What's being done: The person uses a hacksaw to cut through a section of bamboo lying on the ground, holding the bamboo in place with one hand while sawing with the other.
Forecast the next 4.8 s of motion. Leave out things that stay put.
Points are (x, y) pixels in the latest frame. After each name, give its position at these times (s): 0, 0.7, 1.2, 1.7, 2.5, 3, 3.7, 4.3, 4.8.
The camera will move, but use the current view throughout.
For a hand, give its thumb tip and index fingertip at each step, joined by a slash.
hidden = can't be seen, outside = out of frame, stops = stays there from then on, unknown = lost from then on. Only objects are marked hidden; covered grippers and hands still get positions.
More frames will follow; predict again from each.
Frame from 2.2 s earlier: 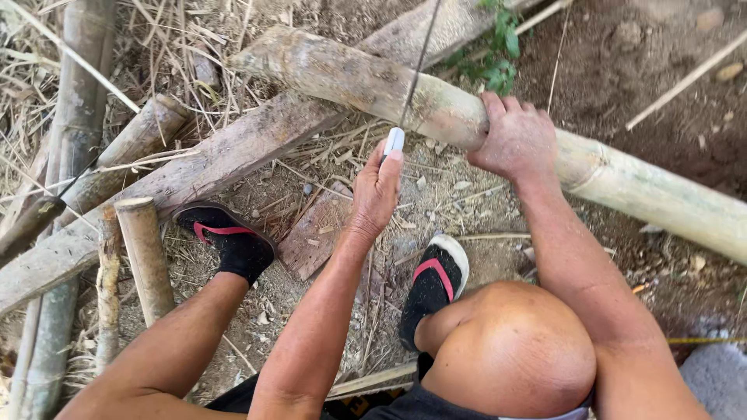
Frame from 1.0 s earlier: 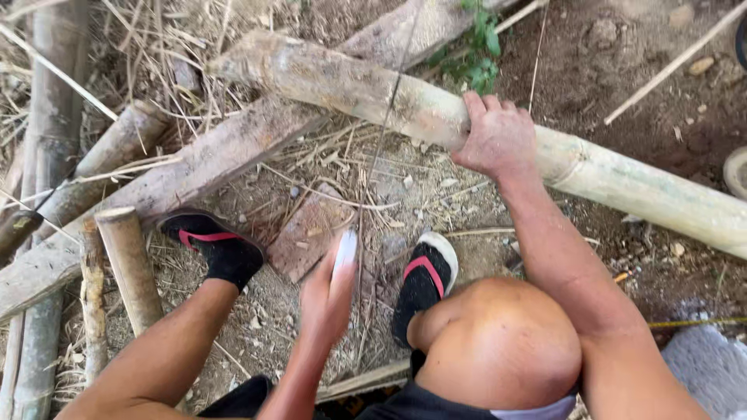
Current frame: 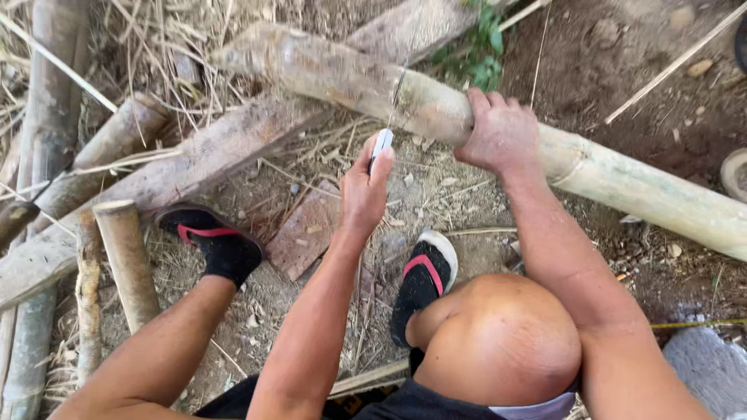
hacksaw with white handle: (397, 96) (380, 136) (352, 227) (396, 70) (378, 136) (372, 143) (369, 168) (380, 140) (382, 130)
left hand: (390, 140)/(382, 123) (363, 206)/(351, 182) (330, 301)/(323, 272) (386, 124)/(379, 108) (366, 195)/(362, 177) (368, 196)/(369, 176) (370, 192)/(369, 169) (373, 196)/(370, 171) (371, 201)/(364, 171)
right hand: (465, 144)/(477, 82) (466, 137)/(480, 80) (461, 139)/(474, 81) (461, 136)/(478, 71) (504, 143)/(511, 107) (455, 324)/(468, 258) (477, 328)/(497, 251) (488, 299)/(515, 206) (466, 152)/(514, 55)

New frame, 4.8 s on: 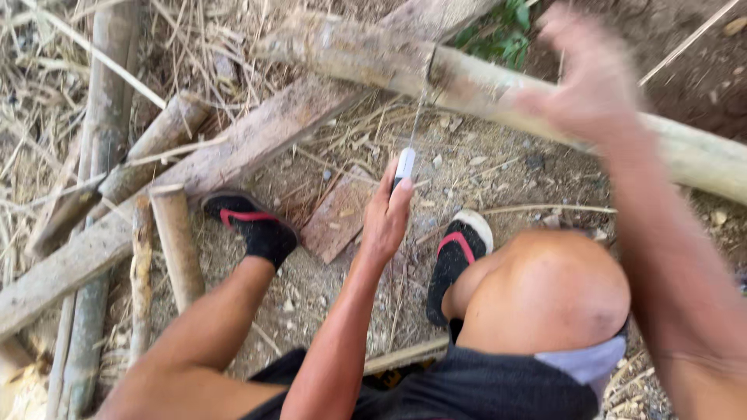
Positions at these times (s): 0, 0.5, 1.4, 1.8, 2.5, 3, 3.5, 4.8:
hacksaw with white handle: (418, 114) (422, 107) (429, 73) (386, 195) (377, 235) (429, 75) (427, 71) (410, 135)
left hand: (409, 181)/(400, 156) (411, 171)/(399, 151) (418, 137)/(404, 121) (372, 258)/(362, 233) (359, 301)/(350, 270) (418, 139)/(409, 123) (419, 127)/(415, 118) (396, 203)/(384, 183)
right hand: (500, 128)/(543, 34) (483, 126)/(504, 64) (488, 127)/(502, 67) (488, 125)/(502, 66) (487, 126)/(500, 60) (487, 124)/(503, 56) (487, 120)/(501, 56) (486, 126)/(497, 62)

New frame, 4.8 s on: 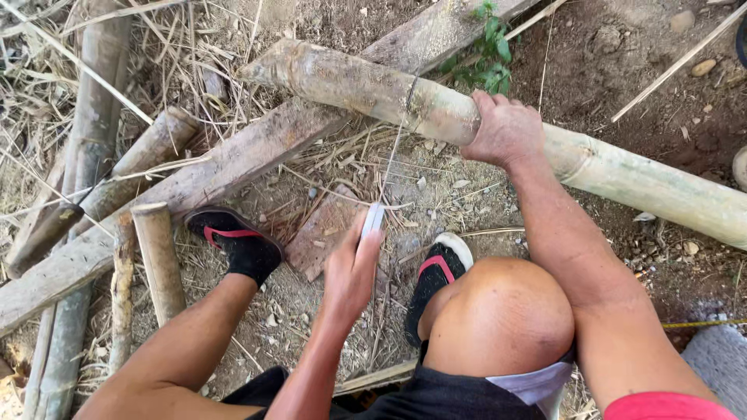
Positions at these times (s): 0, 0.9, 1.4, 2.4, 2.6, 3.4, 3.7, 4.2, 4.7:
hacksaw with white handle: (389, 166) (362, 246) (406, 102) (387, 169) (350, 268) (359, 260) (402, 119) (409, 101) (375, 204)
left hand: (373, 233)/(363, 210) (345, 306)/(339, 278) (396, 162)/(391, 146) (364, 246)/(358, 222) (331, 332)/(325, 301) (338, 320)/(331, 287) (388, 182)/(380, 167) (396, 164)/(390, 151) (355, 275)/(347, 249)

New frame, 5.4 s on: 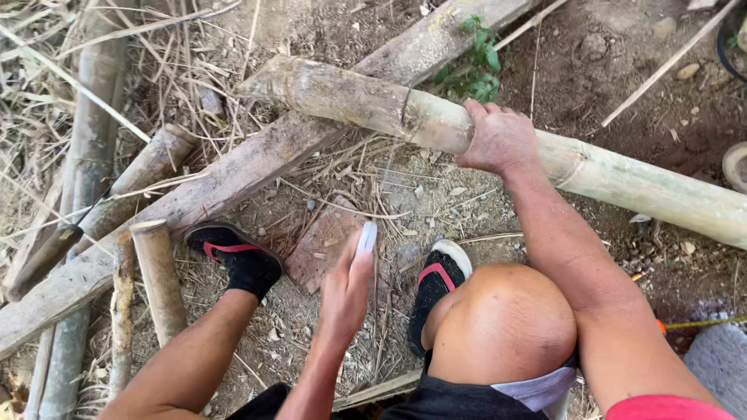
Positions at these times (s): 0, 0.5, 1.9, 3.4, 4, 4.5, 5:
hacksaw with white handle: (382, 182) (400, 122) (401, 116) (356, 275) (391, 155) (395, 128) (372, 228)
left hand: (361, 257)/(356, 235) (390, 177)/(378, 159) (394, 171)/(383, 155) (344, 334)/(335, 317) (377, 213)/(372, 206) (380, 187)/(381, 200) (357, 291)/(356, 279)

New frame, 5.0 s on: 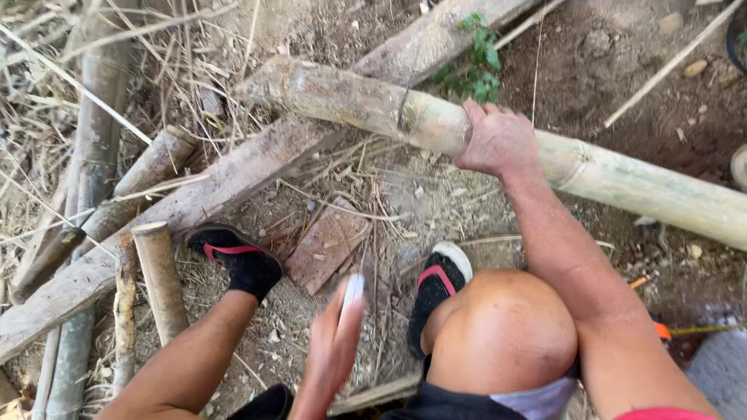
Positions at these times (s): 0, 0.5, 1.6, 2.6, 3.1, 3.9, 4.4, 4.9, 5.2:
hacksaw with white handle: (370, 229) (404, 97) (363, 234) (359, 263) (394, 146) (381, 179) (370, 221) (398, 130) (381, 178)
left hand: (354, 292)/(354, 279) (393, 146)/(393, 161) (350, 293)/(342, 277) (346, 317)/(342, 303) (388, 200)/(384, 188) (369, 250)/(362, 240) (354, 293)/(348, 276) (389, 177)/(385, 175) (364, 243)/(363, 241)

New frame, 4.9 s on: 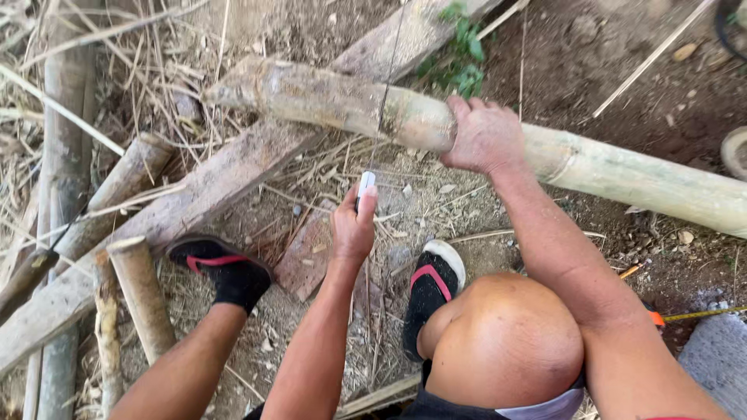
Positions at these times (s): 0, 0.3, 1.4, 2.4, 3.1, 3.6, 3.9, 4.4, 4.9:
hacksaw with white handle: (378, 135) (362, 186) (370, 129) (350, 244) (375, 132) (356, 202) (380, 109) (346, 248) (370, 150)
left hand: (371, 185)/(367, 182) (348, 256)/(348, 252) (359, 196)/(364, 196) (336, 320)/(328, 296) (365, 203)/(362, 196) (343, 273)/(333, 254) (369, 176)/(366, 181) (334, 314)/(325, 295) (356, 221)/(353, 212)
right hand: (445, 156)/(455, 99) (446, 158)/(454, 98) (445, 159)/(450, 114) (446, 156)/(449, 98) (447, 157)/(452, 97) (447, 161)/(457, 98) (446, 161)/(453, 104) (447, 161)/(453, 98) (444, 161)/(452, 98)

